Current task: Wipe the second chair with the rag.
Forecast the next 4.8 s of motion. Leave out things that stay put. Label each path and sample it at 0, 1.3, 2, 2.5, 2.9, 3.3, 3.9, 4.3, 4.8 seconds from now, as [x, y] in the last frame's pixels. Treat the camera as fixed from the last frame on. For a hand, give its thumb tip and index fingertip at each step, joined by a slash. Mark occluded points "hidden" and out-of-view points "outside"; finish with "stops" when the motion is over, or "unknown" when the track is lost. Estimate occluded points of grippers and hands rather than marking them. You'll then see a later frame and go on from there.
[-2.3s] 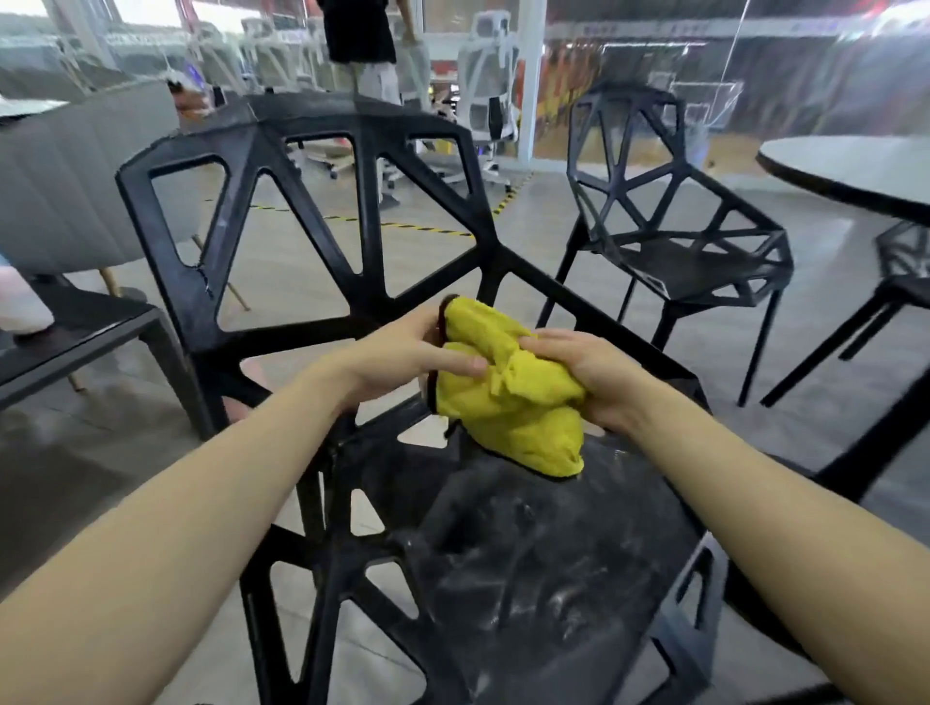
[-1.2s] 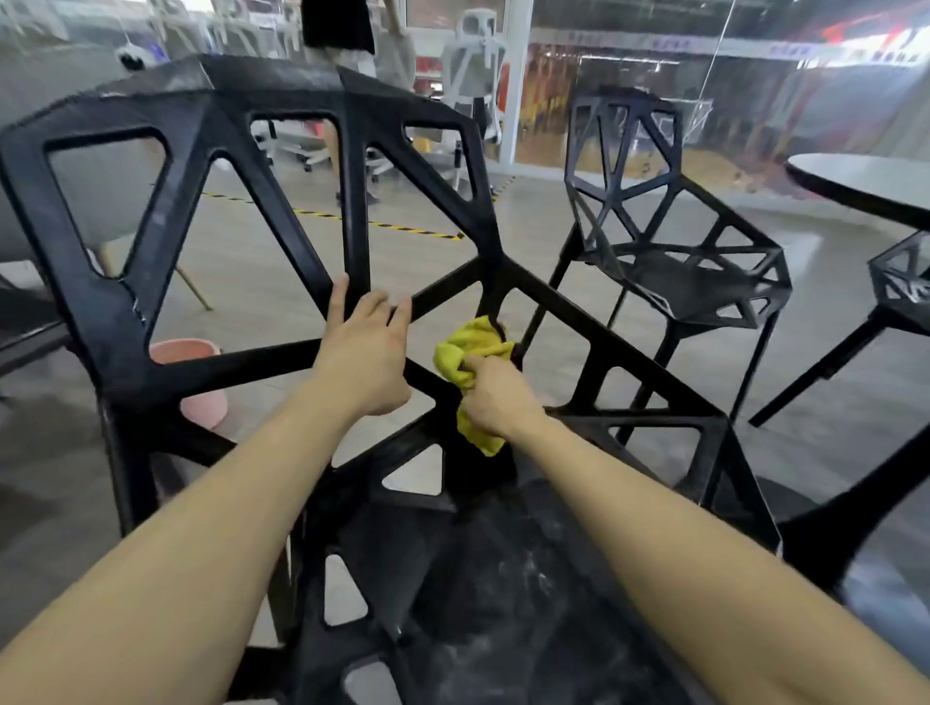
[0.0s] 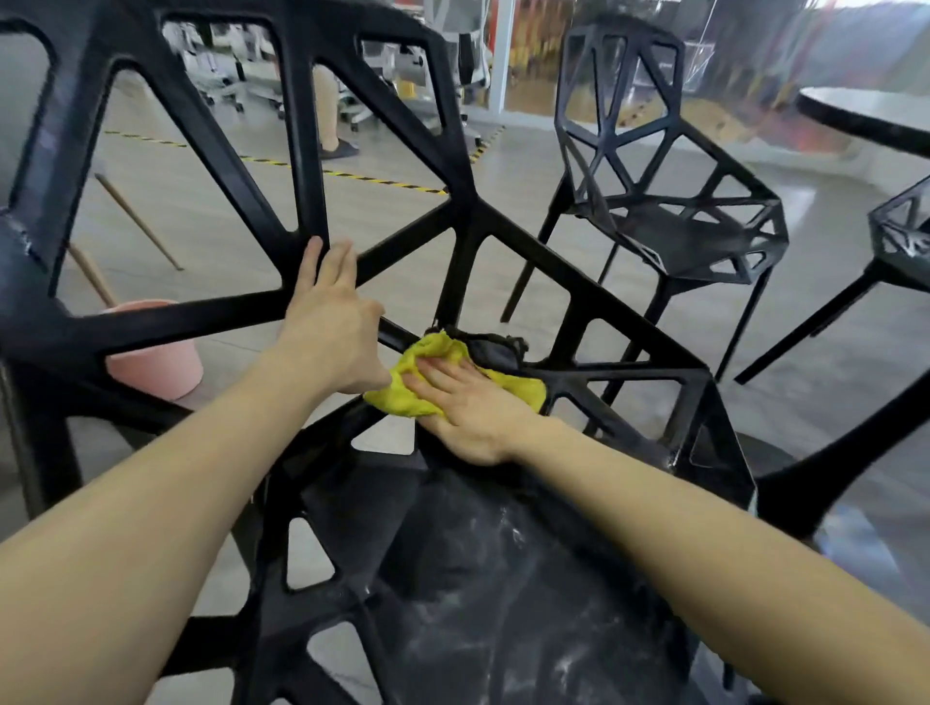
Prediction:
yellow rag: [439, 378] [500, 381] [667, 518] [629, 495] [616, 500] [559, 565] [466, 589] [524, 439] [470, 578]
black lattice chair: [385, 451] [390, 444] [408, 439] [438, 455] [436, 468] [426, 430] [405, 425] [405, 413] [401, 411]
left hand: [394, 373]/[373, 321] [408, 378]/[382, 320] [473, 406]/[472, 377] [533, 646]/[501, 597] outside [322, 650]/[300, 618] [267, 592]/[236, 533] [250, 551]/[225, 527] [220, 571]/[235, 538]
right hand: [420, 414]/[409, 373] [495, 421]/[472, 385] [666, 606]/[625, 513] [647, 531]/[599, 489] [606, 502]/[556, 450] [511, 559]/[518, 478] [403, 627]/[420, 521] [492, 453]/[478, 405] [442, 613]/[396, 529]

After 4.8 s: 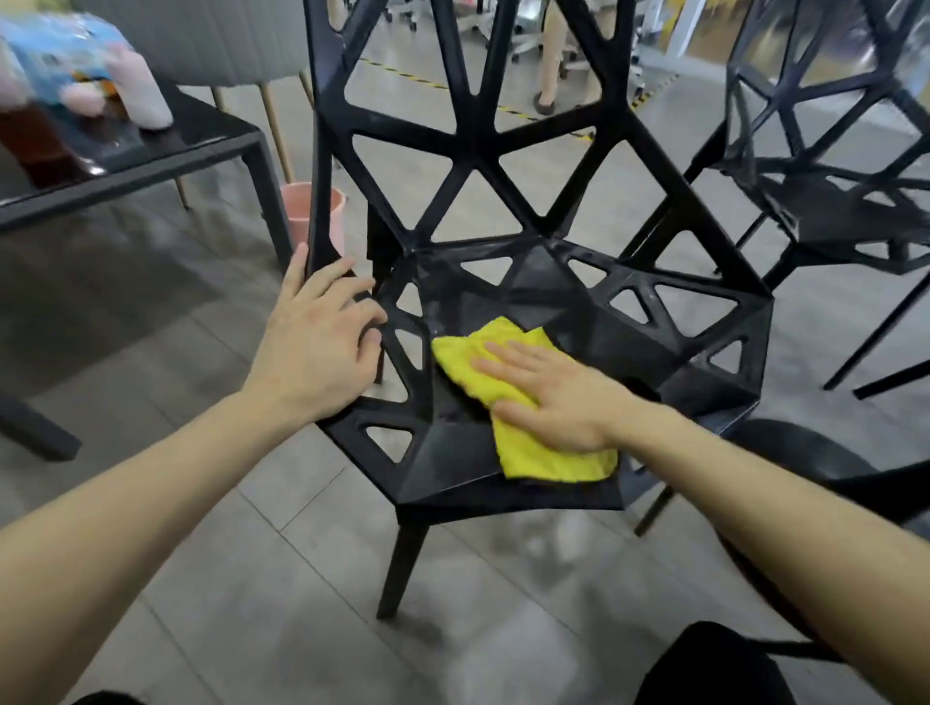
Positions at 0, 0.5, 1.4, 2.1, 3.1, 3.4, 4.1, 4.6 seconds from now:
yellow rag: [520, 398] [468, 415] [475, 380] [489, 444] [548, 445] [522, 446] [454, 457] [648, 438]
black lattice chair: [501, 273] [504, 274] [504, 274] [505, 284] [518, 290] [512, 292] [478, 305] [471, 316]
left hand: [367, 326]/[374, 319] [346, 315]/[321, 236] [322, 319]/[303, 231] [328, 295]/[305, 231] [324, 342]/[314, 312] [382, 440]/[384, 463] [275, 460]/[255, 466] [416, 438]/[412, 402]
right hand: [495, 406]/[476, 355] [440, 425]/[416, 368] [442, 378]/[429, 342] [438, 467]/[441, 384] [530, 431]/[532, 388] [449, 461]/[506, 400] [387, 493]/[416, 427] [595, 458]/[616, 415]

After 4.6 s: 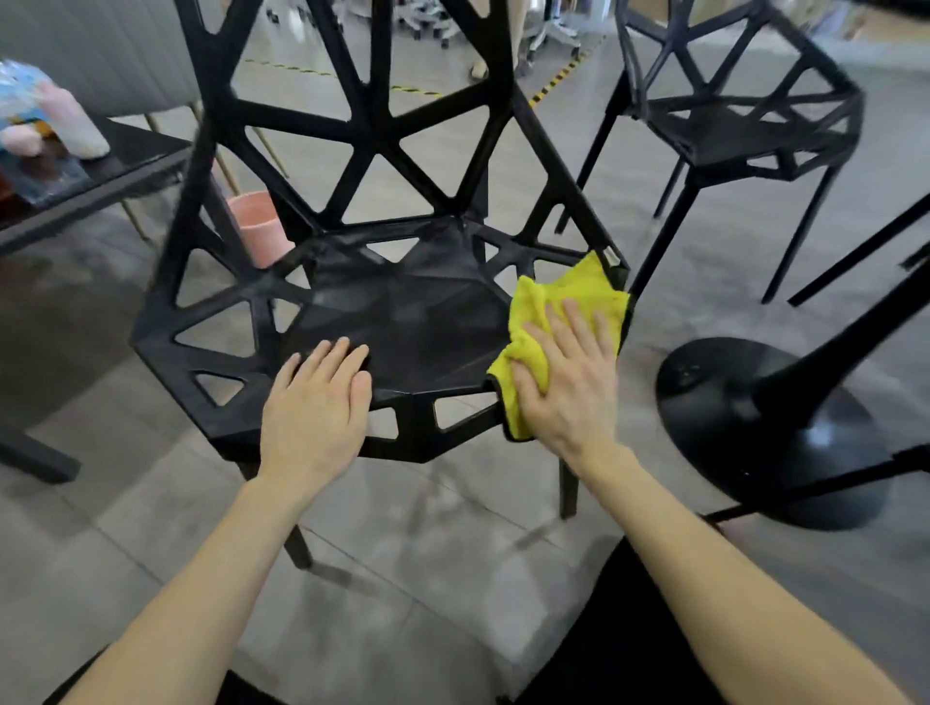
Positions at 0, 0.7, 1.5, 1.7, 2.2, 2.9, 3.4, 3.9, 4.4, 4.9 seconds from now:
yellow rag: [558, 337] [379, 389] [408, 378] [498, 337] [360, 346] [312, 287] [272, 314] [252, 301] [240, 314] [174, 292]
black lattice chair: [392, 262] [387, 251] [376, 256] [369, 265] [372, 268] [354, 266] [354, 263] [358, 262] [365, 267] [354, 274]
left hand: [361, 370]/[359, 347] [299, 362]/[299, 355] [293, 362]/[258, 349] [299, 390]/[255, 378] [267, 381]/[253, 380] [148, 336]/[162, 312] [133, 336]/[163, 309] [123, 337]/[153, 307] [116, 353]/[153, 330] [62, 376]/[141, 365]
right hand: [517, 362]/[530, 325] [340, 404]/[341, 361] [379, 386]/[376, 352] [465, 341]/[474, 310] [333, 356]/[330, 322] [273, 282]/[292, 270] [235, 314]/[244, 273] [282, 332]/[232, 301] [274, 355]/[223, 336] [201, 325]/[149, 295]

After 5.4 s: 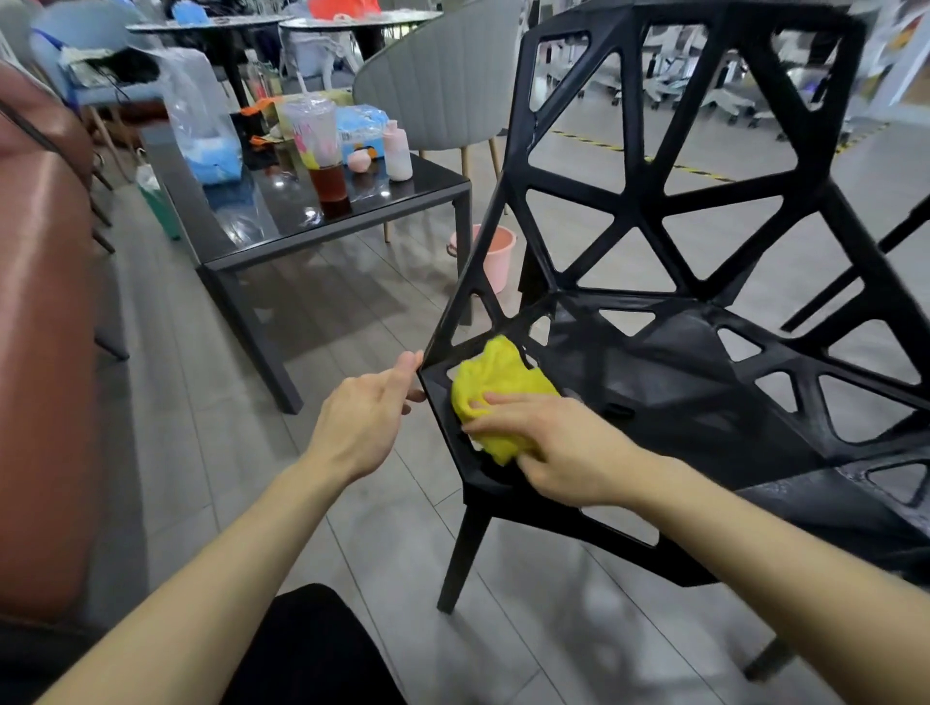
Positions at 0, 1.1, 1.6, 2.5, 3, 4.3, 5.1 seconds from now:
yellow rag: [497, 392] [636, 368] [558, 357] [534, 313] [499, 343] [729, 384] [732, 445]
black lattice chair: [632, 331] [645, 326] [640, 319] [622, 323] [629, 322] [637, 337] [691, 332]
left hand: [408, 348]/[435, 368] [446, 292]/[458, 326] [440, 296]/[450, 341] [432, 303]/[452, 348] [438, 301]/[445, 344] [439, 312]/[450, 346] [507, 319]/[528, 363]
right hand: [536, 453]/[466, 418] [601, 400]/[599, 366] [561, 371]/[547, 347] [516, 343]/[525, 302] [537, 379]/[488, 338] [710, 396]/[705, 377] [718, 466]/[727, 436]

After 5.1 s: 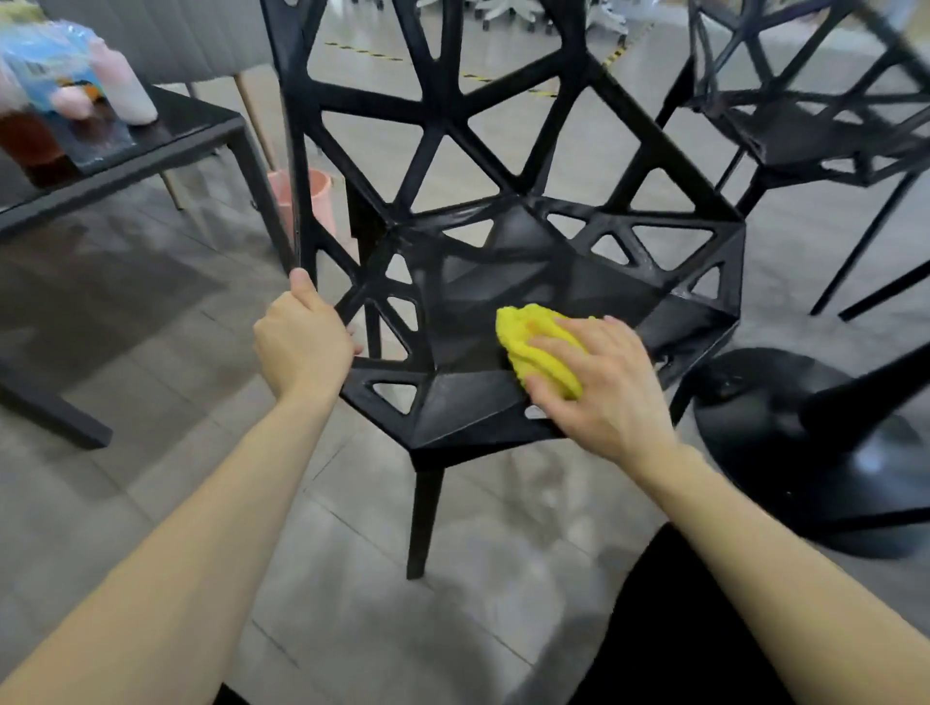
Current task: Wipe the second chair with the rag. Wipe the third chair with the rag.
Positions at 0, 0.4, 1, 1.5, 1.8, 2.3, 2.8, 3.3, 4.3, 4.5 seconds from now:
yellow rag: [538, 349] [548, 333] [718, 319] [625, 303] [680, 273] [868, 428] outside hidden hidden hidden
black lattice chair: [487, 247] [499, 230] [504, 233] [509, 233] [529, 244] [552, 244] [622, 248] [610, 246] stops
left hand: [288, 274]/[333, 317] [359, 272]/[364, 268] [463, 326]/[415, 283] [468, 298]/[442, 321] [620, 335]/[533, 344] [737, 455]/[605, 420] outside/[898, 455] unknown
right hand: [528, 373]/[533, 341] [531, 363]/[539, 342] [686, 333]/[698, 313] [614, 323]/[618, 299] [670, 286]/[677, 271] [848, 401]/[835, 414] outside unknown

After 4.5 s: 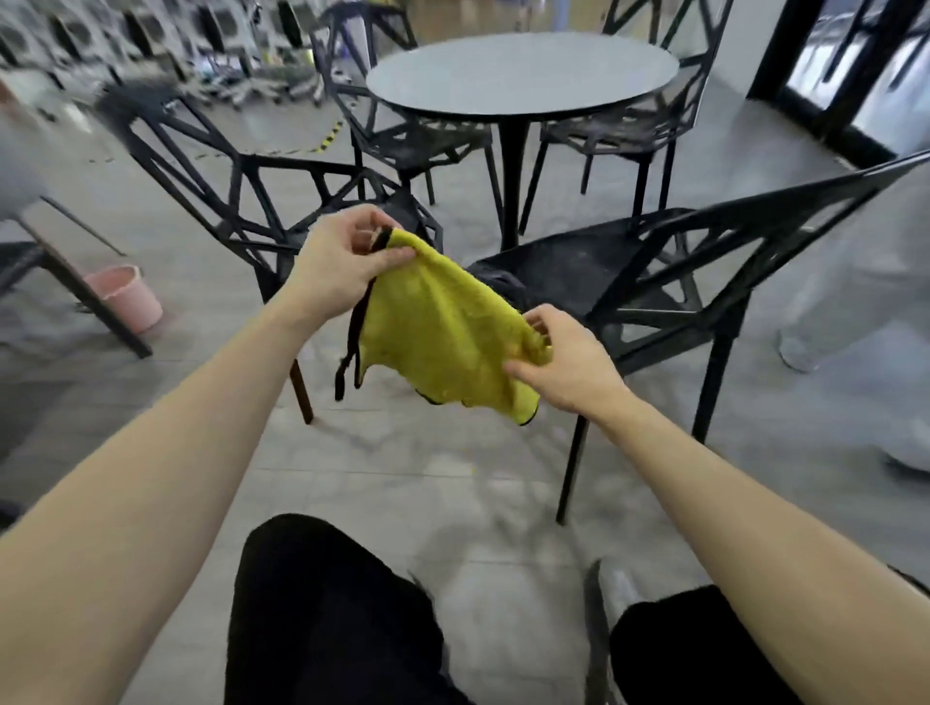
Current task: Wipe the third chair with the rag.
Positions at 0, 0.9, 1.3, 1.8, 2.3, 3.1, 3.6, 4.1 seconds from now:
yellow rag: [443, 331] [502, 378] [489, 350] [658, 403] [596, 417] [618, 433] [651, 518] [681, 487]
black lattice chair: [639, 283] [639, 283] [639, 283] [639, 283] [628, 285] [657, 297] [730, 346] [708, 344]
left hand: [412, 258]/[402, 245] [450, 389]/[464, 443] [423, 336]/[442, 327] [590, 248]/[574, 259] [504, 320]/[501, 307] [559, 323]/[524, 323] [616, 423]/[637, 420] [531, 360]/[530, 372]
right hand: [505, 364]/[519, 337] [477, 310]/[498, 315] [525, 276]/[532, 281] [668, 291]/[684, 309] [579, 312]/[616, 355] [655, 326]/[650, 354] [686, 427]/[724, 442] [718, 414]/[745, 428]

